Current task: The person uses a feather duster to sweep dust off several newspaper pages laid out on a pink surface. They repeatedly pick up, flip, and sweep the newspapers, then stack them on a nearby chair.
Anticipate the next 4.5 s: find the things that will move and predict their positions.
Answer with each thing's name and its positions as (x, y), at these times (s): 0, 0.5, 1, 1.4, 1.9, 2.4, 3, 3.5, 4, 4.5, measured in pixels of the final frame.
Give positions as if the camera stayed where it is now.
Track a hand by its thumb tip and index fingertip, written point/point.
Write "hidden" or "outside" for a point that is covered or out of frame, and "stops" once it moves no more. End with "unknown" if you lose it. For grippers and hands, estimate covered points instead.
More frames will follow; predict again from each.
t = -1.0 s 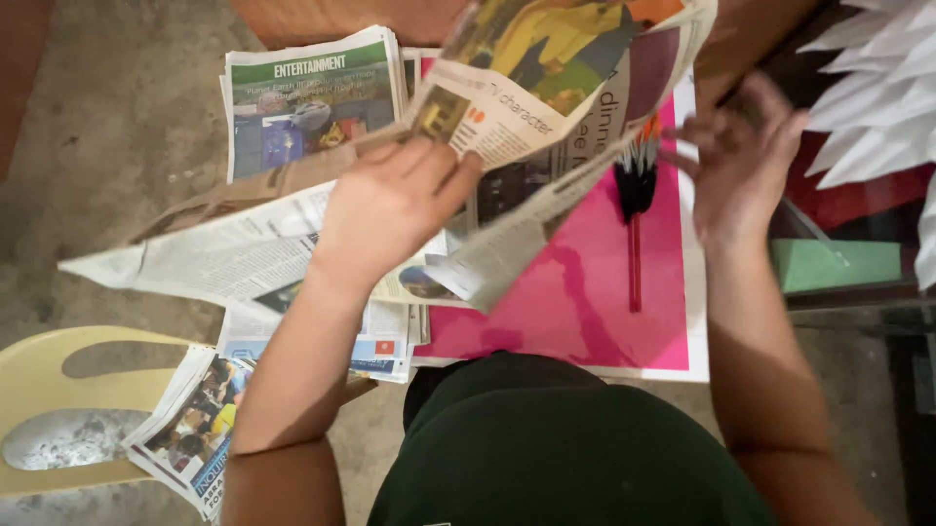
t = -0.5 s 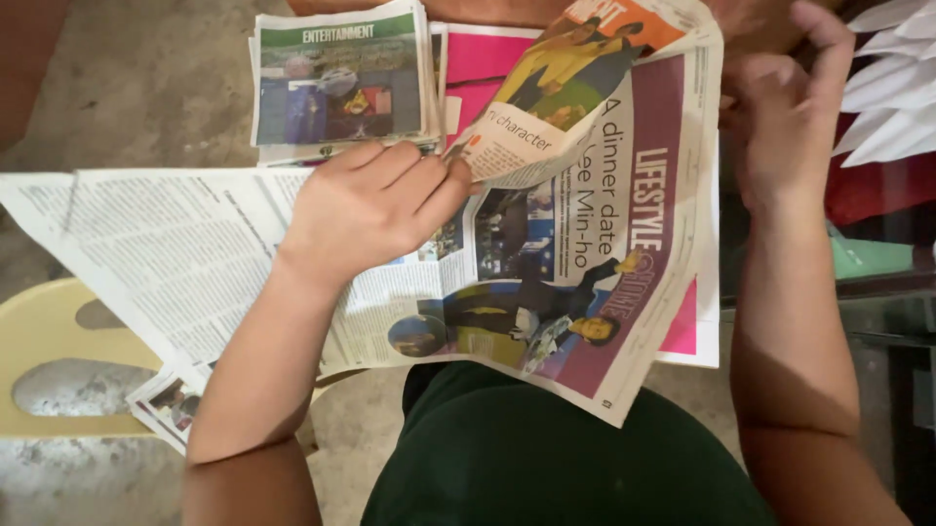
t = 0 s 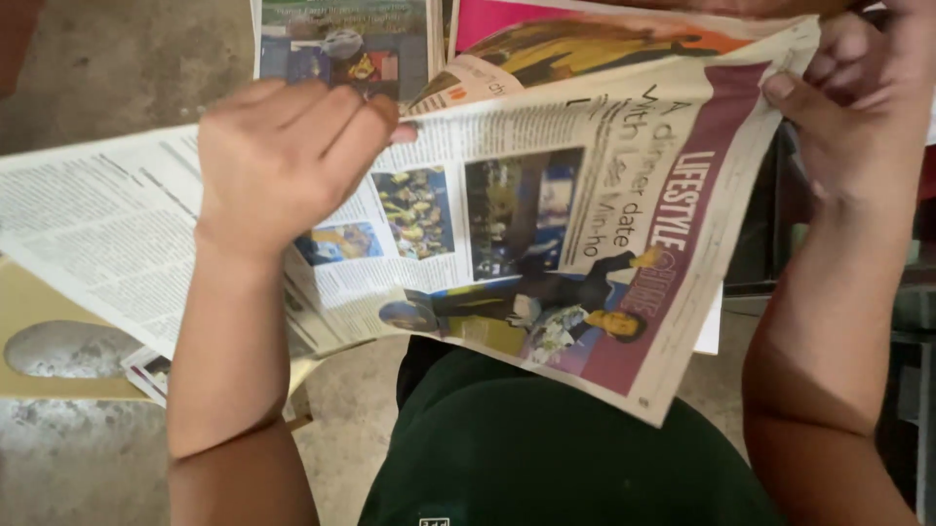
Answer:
Lifestyle newspaper section: (453, 219) (459, 236) (483, 179) (489, 190) (440, 201) (462, 249) (492, 255) (503, 263) (522, 242) (555, 231)
stack of folded newspapers: (394, 304) (394, 304) (394, 304) (394, 304) (394, 304) (394, 304) (394, 304) (467, 241) (518, 191) hidden
left hand: (402, 115)/(351, 133) (393, 156)/(320, 165) (292, 78)/(288, 97) (309, 97)/(313, 158) (333, 110)/(356, 121) (357, 313)/(349, 309) (437, 275)/(396, 251) (434, 264)/(420, 246) (453, 156)/(425, 87) (466, 223)/(430, 170)
right hand: (773, 71)/outside (856, 75)/(844, 88) (747, 139)/(749, 78) (608, 259)/(647, 169) (536, 254)/(542, 199) (526, 333)/(510, 325) (545, 264)/(592, 234) (566, 274)/(612, 257) (610, 237)/(625, 211) (613, 261)/(646, 234)

